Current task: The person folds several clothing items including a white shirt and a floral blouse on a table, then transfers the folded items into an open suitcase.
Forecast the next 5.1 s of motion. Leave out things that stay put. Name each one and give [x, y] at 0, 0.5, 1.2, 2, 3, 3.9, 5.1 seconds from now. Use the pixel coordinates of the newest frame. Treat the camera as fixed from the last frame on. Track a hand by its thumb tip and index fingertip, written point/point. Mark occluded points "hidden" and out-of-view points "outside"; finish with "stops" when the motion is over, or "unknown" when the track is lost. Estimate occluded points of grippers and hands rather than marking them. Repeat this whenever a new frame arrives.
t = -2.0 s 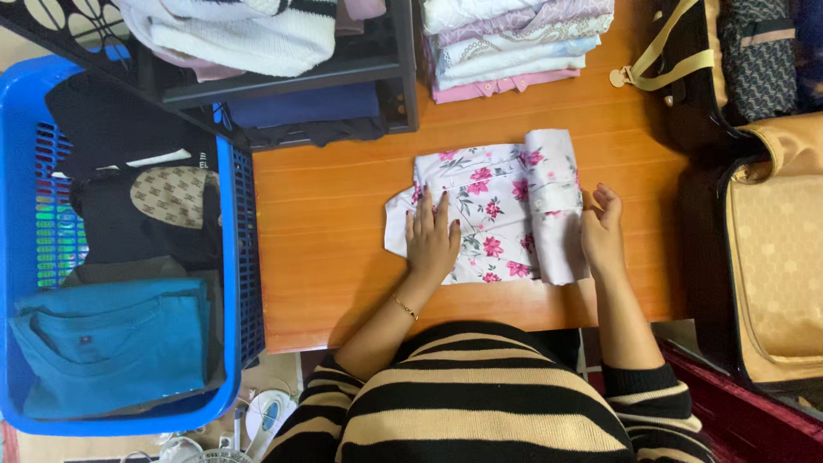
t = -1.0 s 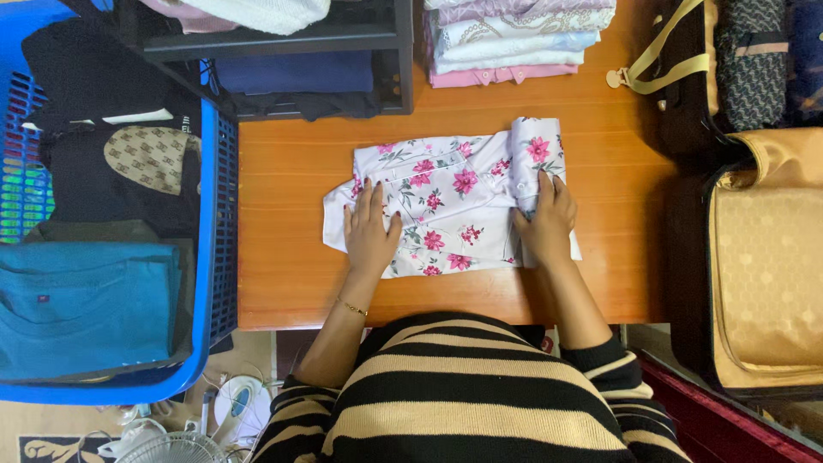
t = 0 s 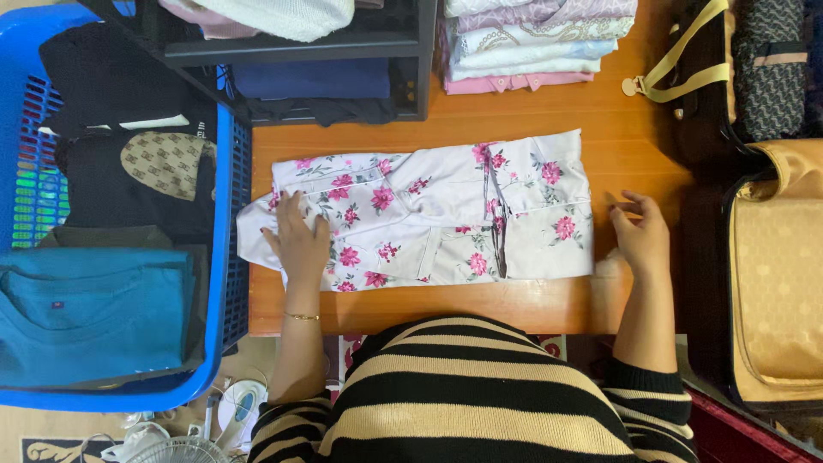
white blouse with pink flowers: [422, 215] [425, 215] [418, 214] [418, 217] [429, 216] [391, 218] [388, 222]
left hand: [322, 219]/[298, 194] [303, 160]/[295, 154] [309, 213]/[288, 211] [336, 225]/[305, 204] [522, 237]/[526, 206] [413, 219]/[408, 194] [417, 178]/[400, 160]
right hand: [611, 210]/[620, 194] [581, 145]/[588, 155] [505, 188]/[524, 161] [505, 189]/[521, 162] [587, 218]/[590, 203] [445, 243]/[437, 216] [450, 250]/[456, 211]

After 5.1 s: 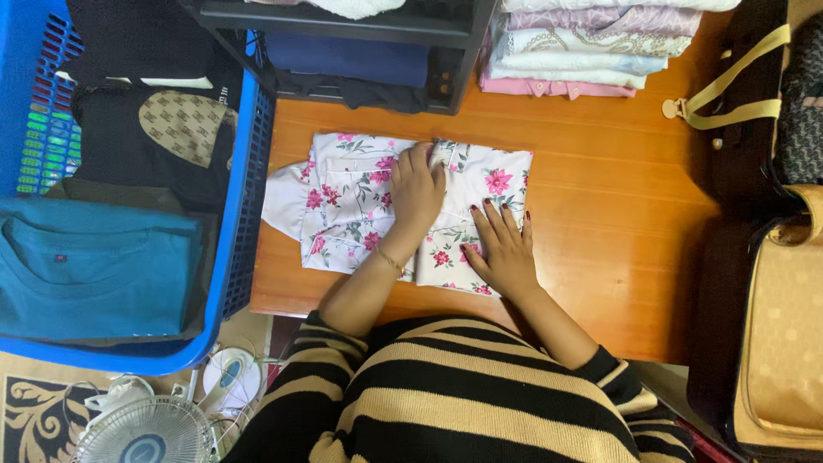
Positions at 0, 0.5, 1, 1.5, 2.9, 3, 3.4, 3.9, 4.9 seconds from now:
white blouse with pink flowers: [406, 211] [407, 211] [406, 210] [448, 217] [465, 220] [464, 219] [470, 215] [732, 162] [520, 213]
left hand: [442, 169]/[428, 148] [460, 218]/[440, 179] [447, 224]/[444, 189] [478, 230]/[484, 206] [419, 209]/[414, 198] [419, 209]/[415, 198] [426, 211]/[419, 195] [425, 207]/[421, 188] [454, 200]/[447, 198]
right hand: [466, 248]/[477, 209] [490, 194]/[489, 165] [522, 232]/[533, 211] [547, 232]/[549, 213] [506, 225]/[506, 212] [496, 225]/[497, 208] [504, 218]/[499, 202] [674, 232]/[700, 212] [574, 218]/[602, 193]

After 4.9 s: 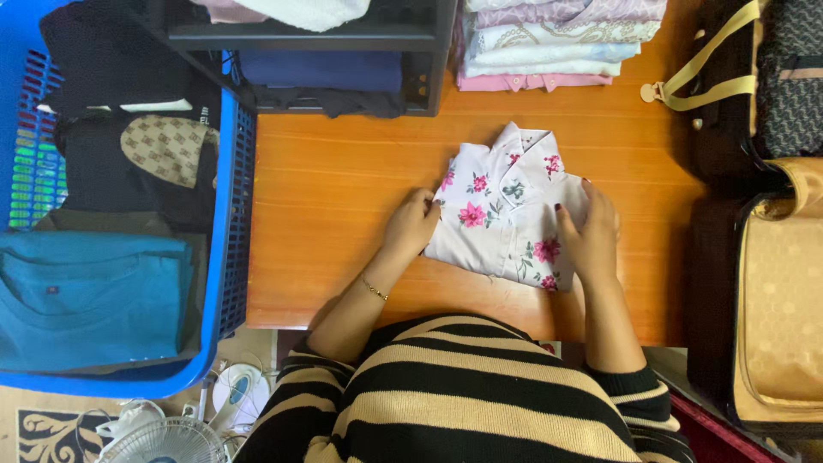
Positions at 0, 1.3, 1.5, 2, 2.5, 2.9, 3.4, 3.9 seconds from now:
white blouse with pink flowers: [507, 210] [519, 205] [521, 203] [524, 178] [505, 209] [504, 200] stops
left hand: [441, 202]/[434, 200] [473, 147]/[463, 148] [472, 141]/[463, 147] [446, 181]/[444, 173] [432, 253]/[437, 226] [441, 237]/[437, 231] [481, 221]/[471, 213] [473, 209]/[425, 167]
right hand: [560, 210]/[586, 183] [594, 184]/[594, 190] [598, 180]/[594, 180] [614, 217]/[613, 209] [530, 284]/[536, 246] [532, 244]/[531, 240] [533, 221]/[535, 223] [538, 225]/[585, 208]

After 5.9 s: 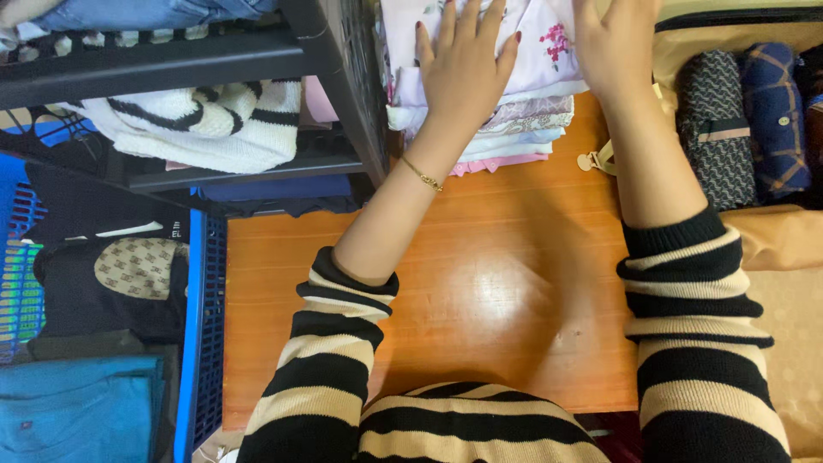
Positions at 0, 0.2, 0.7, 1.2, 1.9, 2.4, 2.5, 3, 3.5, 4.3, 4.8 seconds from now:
white blouse with pink flowers: [495, 41] [497, 46] [495, 40] [500, 35] [500, 40] [501, 35] [503, 34] [543, 11] [593, 102] [515, 24] [498, 25]
left hand: [514, 41]/outside [510, 42]/outside [490, 55]/[475, 7] [468, 63]/[420, 20] [454, 56]/[406, 4] [524, 102]/[515, 44] [515, 91]/[523, 37] outside/[510, 8] [517, 86]/[530, 74] [427, 46]/[405, 19] [439, 70]/[399, 8]
right hand: [579, 11]/outside [542, 67]/[568, 21] [512, 91]/[520, 39] [540, 69]/outside [547, 67]/[590, 29] [551, 52]/[558, 27] [555, 44]/[561, 22] [693, 38]/[671, 12] [706, 204]/[648, 111] [600, 13]/[588, 16] [551, 11]/[547, 17]

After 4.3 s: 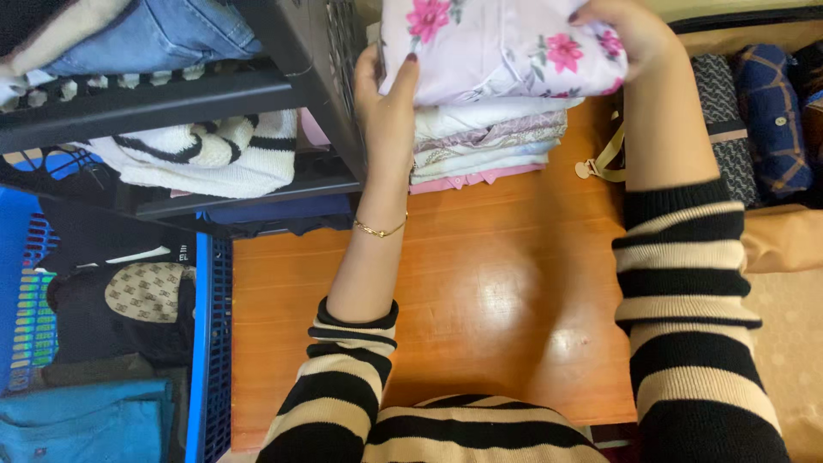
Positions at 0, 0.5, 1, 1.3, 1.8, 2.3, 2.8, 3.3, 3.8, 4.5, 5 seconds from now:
white blouse with pink flowers: [499, 39] [482, 39] [470, 45] [462, 65] [479, 69] stops
black and grey patterned shirt: [725, 131] [725, 131] [725, 131] [725, 131] [725, 131] [725, 131] [713, 120] [703, 156] [493, 281] [408, 307] [396, 317]
left hand: [412, 64]/[389, 38] [424, 87]/[381, 30] [499, 58]/[487, 13] [497, 77]/[487, 34] [513, 68]/[493, 35] [578, 305]/[592, 280] [586, 302]/[599, 279] [580, 301]/[591, 279] [432, 260]/[450, 244] [386, 354]/[390, 333] [353, 341]/[358, 323]
right hand: [583, 24]/[571, 26] [534, 23]/[531, 29] unknown

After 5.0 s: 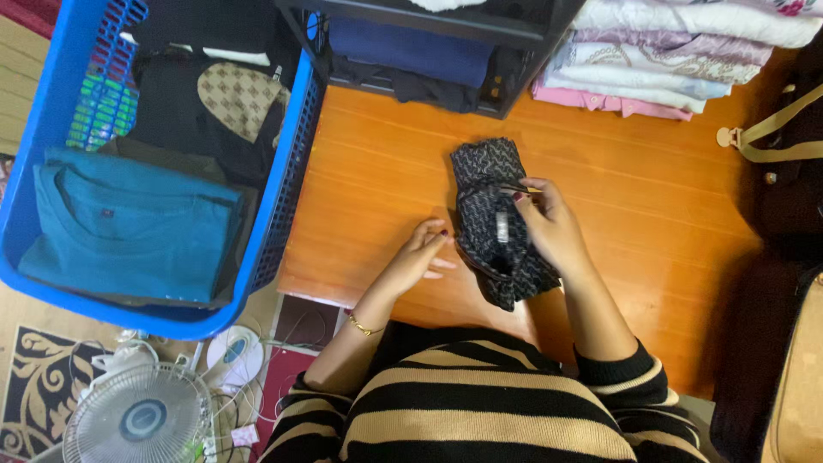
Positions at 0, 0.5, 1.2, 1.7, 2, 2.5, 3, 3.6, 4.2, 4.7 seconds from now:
black and grey patterned shirt: [499, 221] [482, 225] [482, 223] [509, 225] [506, 222] [492, 226] [505, 227] [514, 222] [506, 220] [505, 221]
left hand: [439, 233]/[439, 221] [430, 242]/[423, 211] [420, 186]/[399, 182] [416, 225]/[393, 200] [449, 228]/[422, 196] [394, 211]/[372, 185] [367, 195]/[351, 172] [345, 137]/[332, 123] [364, 229]/[352, 210] [359, 206]/[351, 195]
right hand: [515, 200]/[516, 185] [494, 235]/[506, 198] [534, 230]/[574, 194] [636, 226]/[663, 199] [594, 225]/[636, 192] [611, 237]/[660, 215] [718, 264]/[748, 249] [686, 243]/[704, 228] [418, 264]/[420, 231] [444, 251]/[432, 234]

